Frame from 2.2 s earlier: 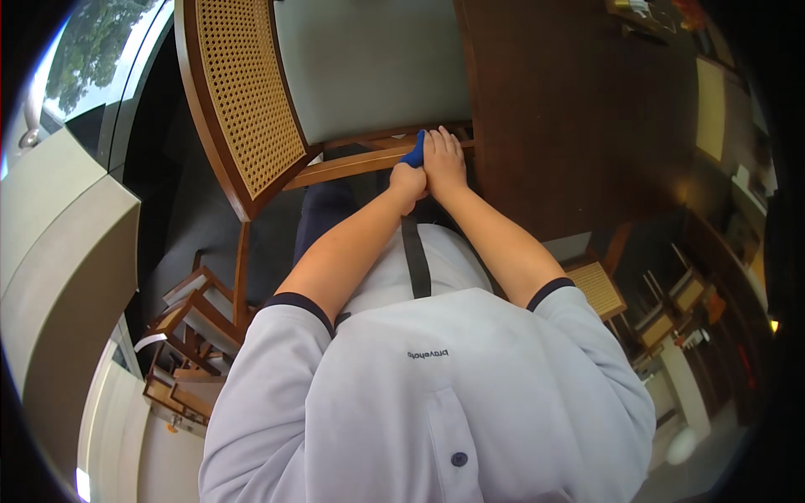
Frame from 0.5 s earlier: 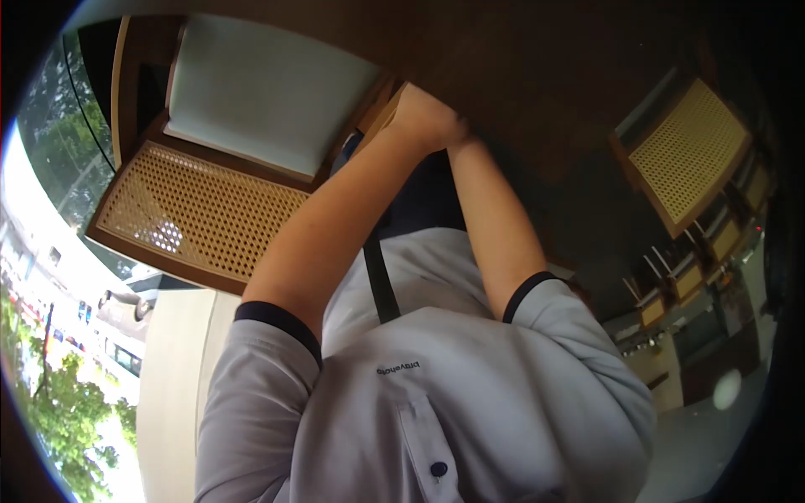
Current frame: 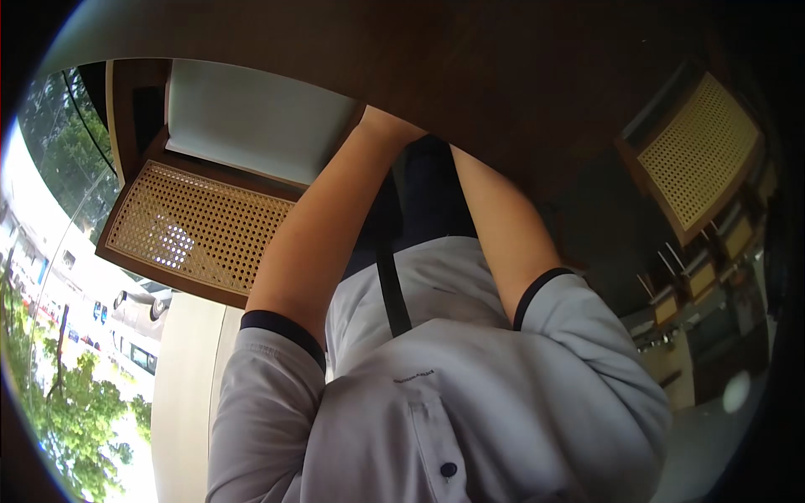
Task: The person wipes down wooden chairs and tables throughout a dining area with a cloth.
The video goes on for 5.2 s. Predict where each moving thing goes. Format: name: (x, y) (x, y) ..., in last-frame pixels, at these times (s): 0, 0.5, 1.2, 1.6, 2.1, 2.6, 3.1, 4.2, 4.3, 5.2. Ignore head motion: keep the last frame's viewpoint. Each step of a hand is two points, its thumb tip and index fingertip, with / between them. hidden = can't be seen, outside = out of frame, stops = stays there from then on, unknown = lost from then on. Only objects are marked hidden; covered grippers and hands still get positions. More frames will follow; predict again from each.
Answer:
blue cleaning cloth: hidden (360, 152) (310, 316) (240, 339) (262, 329) (225, 310) (217, 306) (115, 278) (115, 272) (88, 255)
left hand: (451, 97)/(446, 63) (366, 187)/(343, 158) (287, 336)/(292, 301) (255, 345)/(232, 343) (274, 331)/(258, 325) (243, 320)/(242, 311) (226, 309)/(230, 303) (129, 310)/(148, 283) (127, 298)/(144, 279) (99, 269)/(111, 246)
right hand: (441, 74)/(447, 61) (348, 160)/(390, 122) (281, 281)/(289, 266) (249, 345)/(225, 321) (275, 336)/(252, 327) (229, 310)/(210, 306) (223, 308)/(209, 304) (126, 277)/(101, 269) (125, 272)/(101, 262) (93, 266)/(77, 256)

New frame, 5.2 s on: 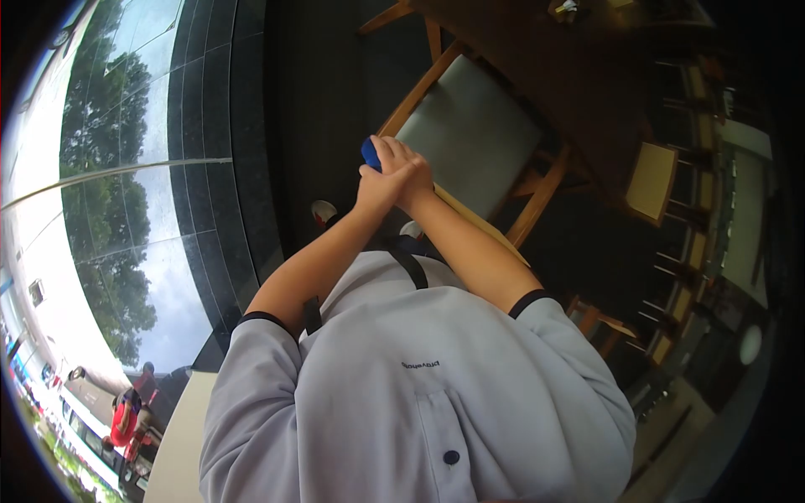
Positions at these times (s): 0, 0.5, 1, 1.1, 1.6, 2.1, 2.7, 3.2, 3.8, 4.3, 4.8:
blue cleaning cloth: (371, 153) (442, 212) (502, 256) (507, 257) (461, 225) (389, 167) (369, 111) (402, 125) (394, 111) (405, 105) (411, 96)
left hand: (413, 165)/(380, 174) (481, 230)/(448, 230) (533, 281)/(494, 275) (535, 284)/(497, 280) (493, 250)/(454, 236) (417, 197)/(380, 189) (368, 112)/(372, 131) (378, 134)/(377, 131) (391, 101)/(384, 109) (426, 130)/(421, 126) (405, 117)/(402, 109)
right hand: (373, 167)/(378, 137) (449, 227)/(457, 198) (508, 265)/(515, 246) (510, 265)/(517, 248) (459, 229)/(468, 210) (389, 175)/(400, 154) (360, 116)/(375, 112) (391, 124)/(414, 130) (391, 107)/(408, 118) (392, 111)/(408, 119) (406, 95)/(431, 99)

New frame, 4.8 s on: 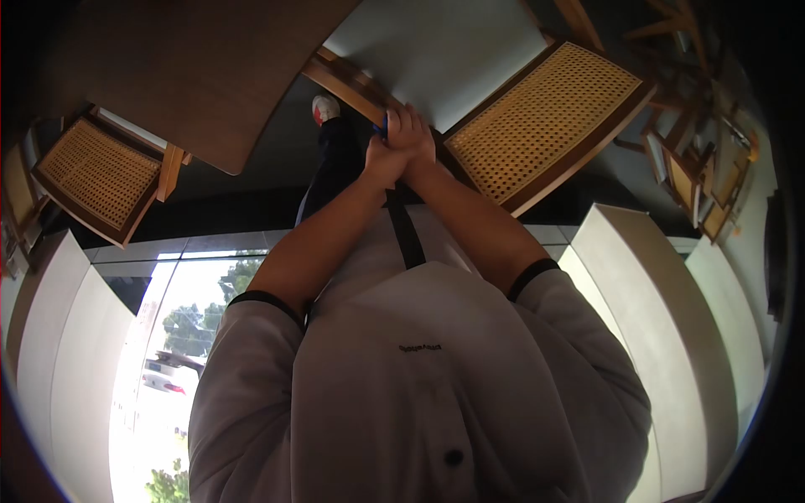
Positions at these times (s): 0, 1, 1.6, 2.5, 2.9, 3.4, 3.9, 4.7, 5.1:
blue cleaning cloth: (384, 127) (416, 137) (364, 107) (363, 102) (362, 100) (430, 207) (544, 286) (640, 228) (689, 206)
left hand: (417, 145)/(396, 131) (445, 172)/(434, 155) (385, 122)/(370, 99) (335, 83)/(310, 69) (379, 141)/(369, 130) (430, 213)/(418, 200) (526, 225)/(529, 210) (614, 172)/(603, 165) (705, 195)/(694, 185)
right hand: (382, 135)/(394, 108) (407, 157)/(422, 120) (349, 114)/(361, 78) (295, 86)/(302, 53) (365, 129)/(390, 97) (444, 220)/(441, 208) (553, 293)/(547, 276) (648, 237)/(636, 225) (695, 209)/(685, 204)

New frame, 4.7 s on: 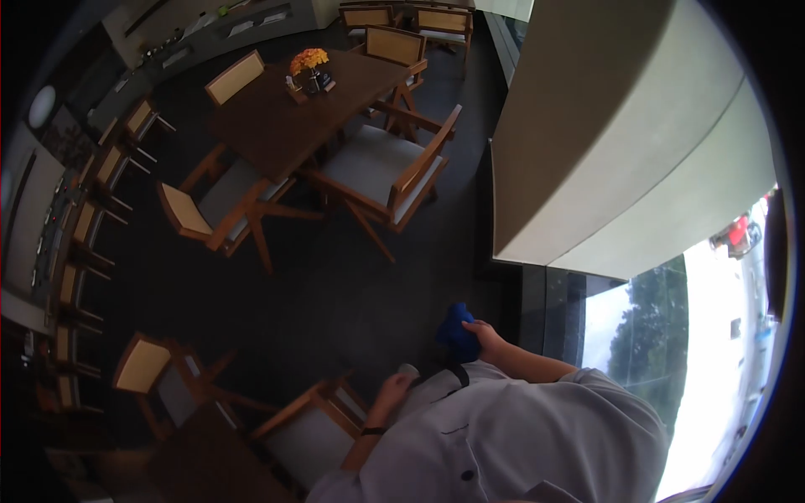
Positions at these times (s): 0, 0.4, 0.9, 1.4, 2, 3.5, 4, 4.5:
blue cleaning cloth: (458, 332) (421, 218) (412, 159) (403, 172) (418, 153) (398, 177) (417, 153) (438, 126)
left hand: (409, 377)/(411, 376) (387, 220)/(391, 229) (402, 169)/(402, 164) (390, 188)/(397, 191) (410, 174)/(418, 156) (379, 203)/(386, 193) (413, 182)/(413, 165) (438, 153)/(431, 138)
right hand: (464, 324)/(461, 324) (417, 212)/(424, 215) (412, 164)/(426, 161) (395, 167)/(415, 172) (414, 157)/(432, 151) (397, 176)/(422, 172) (418, 152)/(440, 148) (440, 124)/(459, 120)

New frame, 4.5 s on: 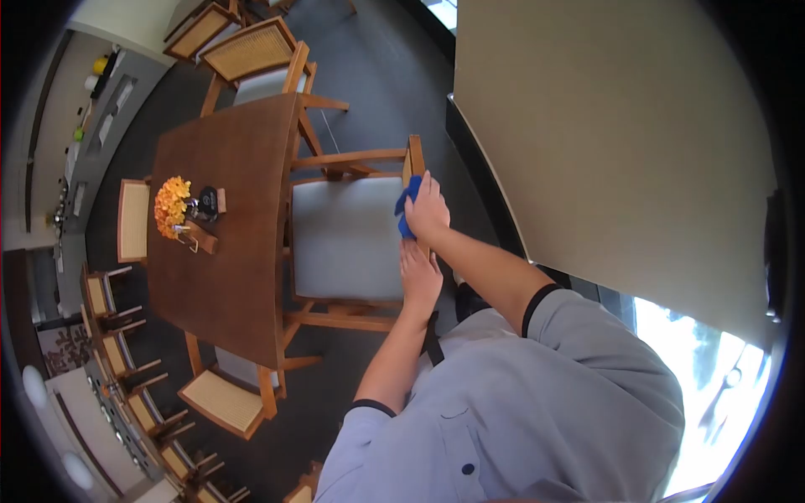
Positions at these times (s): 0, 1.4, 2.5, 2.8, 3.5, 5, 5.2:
blue cleaning cloth: (407, 206) (407, 311) (401, 349) (378, 374) (354, 336) (342, 320) (315, 316)
left hand: (433, 255)/(410, 238) (421, 339)/(405, 313) (416, 373)/(413, 353) (399, 388)/(389, 359) (340, 340)/(339, 334) (315, 318)/(314, 302) (318, 326)/(312, 302)
right hand: (408, 200)/(430, 173) (403, 321)/(427, 294) (409, 363)/(401, 338) (388, 382)/(374, 361) (360, 338)/(355, 318) (317, 318)/(315, 302) (318, 326)/(314, 303)

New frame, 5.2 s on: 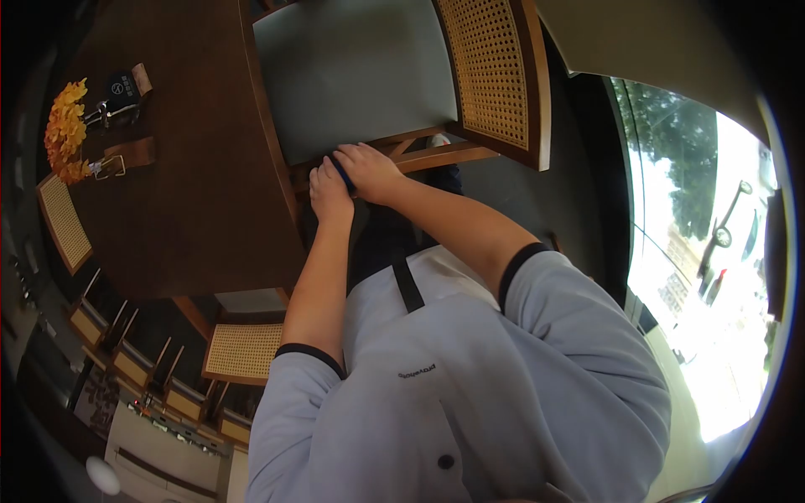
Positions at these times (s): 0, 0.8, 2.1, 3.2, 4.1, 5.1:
blue cleaning cloth: (342, 175) (355, 167) (314, 175) (444, 156) hidden (653, 222)
left hand: (349, 189)/(328, 157) (380, 174)/(356, 155) (304, 171)/(290, 178) (475, 168)/(467, 140) (359, 193)/(345, 180) (645, 246)/(671, 203)
right hand: (354, 188)/(337, 154) (463, 197)/(450, 180) (492, 213)/(484, 205) (474, 187)/(466, 188) (562, 249)/(557, 245) (670, 189)/(640, 192)

